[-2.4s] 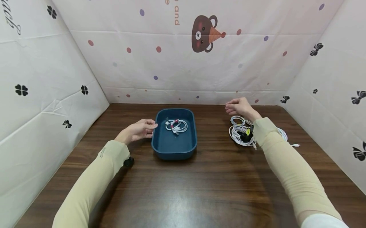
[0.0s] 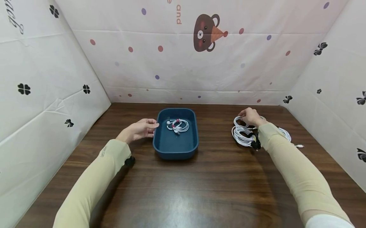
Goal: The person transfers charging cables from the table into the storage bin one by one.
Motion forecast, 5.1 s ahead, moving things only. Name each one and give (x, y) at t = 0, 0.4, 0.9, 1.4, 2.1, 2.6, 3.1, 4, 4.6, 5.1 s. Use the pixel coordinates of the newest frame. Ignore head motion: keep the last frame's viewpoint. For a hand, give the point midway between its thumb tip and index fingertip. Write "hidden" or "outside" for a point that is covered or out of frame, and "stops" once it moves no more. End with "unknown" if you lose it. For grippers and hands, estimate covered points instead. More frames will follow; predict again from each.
small white coiled cable with yellow tie: (241, 121) (241, 121) (242, 119) (243, 115) (238, 115) (233, 114) (230, 114) (226, 113) (224, 112) (222, 111)
right hand: (243, 118) (244, 117) (247, 114) (249, 112) (244, 112) (240, 111) (236, 111) (232, 109) (229, 108) (227, 108)

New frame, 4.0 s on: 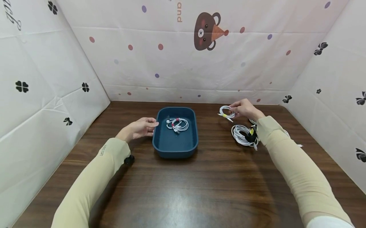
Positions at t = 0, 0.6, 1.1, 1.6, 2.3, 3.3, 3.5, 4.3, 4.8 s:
small white coiled cable with yellow tie: (226, 112) (224, 111) (222, 111) (218, 110) (216, 110) (211, 110) (209, 110) (203, 108) (199, 108)
right hand: (232, 109) (229, 107) (227, 108) (223, 107) (221, 106) (215, 106) (214, 106) (208, 104) (203, 104)

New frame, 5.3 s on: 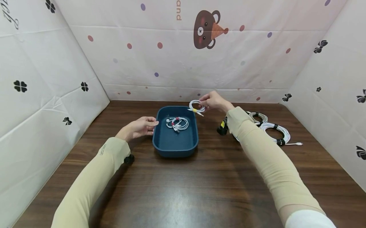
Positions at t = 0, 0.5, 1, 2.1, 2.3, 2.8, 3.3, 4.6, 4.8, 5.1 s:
small white coiled cable with yellow tie: (197, 106) (192, 107) (187, 108) (181, 113) (180, 115) (181, 115) (180, 116) (178, 123) stops
right hand: (200, 103) (196, 103) (190, 104) (184, 109) (183, 110) (183, 111) (183, 111) (195, 102) (200, 100) (207, 101)

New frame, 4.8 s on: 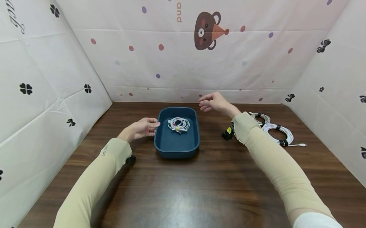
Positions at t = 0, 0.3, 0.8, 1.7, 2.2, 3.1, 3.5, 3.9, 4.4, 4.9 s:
right hand: (201, 101) (208, 102) (220, 102) (237, 109) (244, 121) (245, 129) (247, 128) (246, 126) stops

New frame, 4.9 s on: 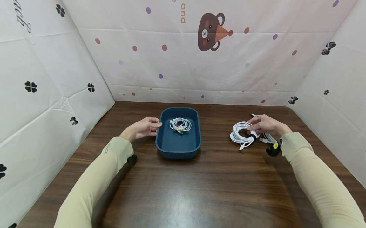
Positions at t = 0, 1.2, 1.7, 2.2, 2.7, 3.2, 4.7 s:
large white coiled cable with black strap: (243, 133) (237, 127) (235, 126) (232, 125) (230, 125) (228, 124) (220, 119)
right hand: (249, 127) (244, 121) (241, 120) (240, 119) (238, 119) (236, 118) (227, 113)

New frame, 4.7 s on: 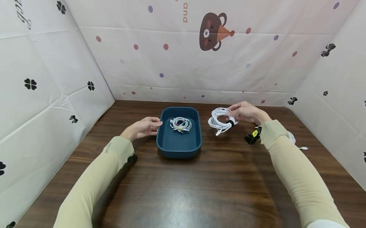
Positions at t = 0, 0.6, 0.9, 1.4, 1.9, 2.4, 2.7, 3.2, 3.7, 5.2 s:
large white coiled cable with black strap: (221, 119) (215, 118) (212, 117) (206, 116) (202, 117) (195, 117) (189, 118) (183, 121) (180, 126) (175, 137)
right hand: (228, 113) (222, 111) (218, 110) (212, 109) (207, 109) (200, 110) (194, 110) (187, 113) (183, 116) (176, 127)

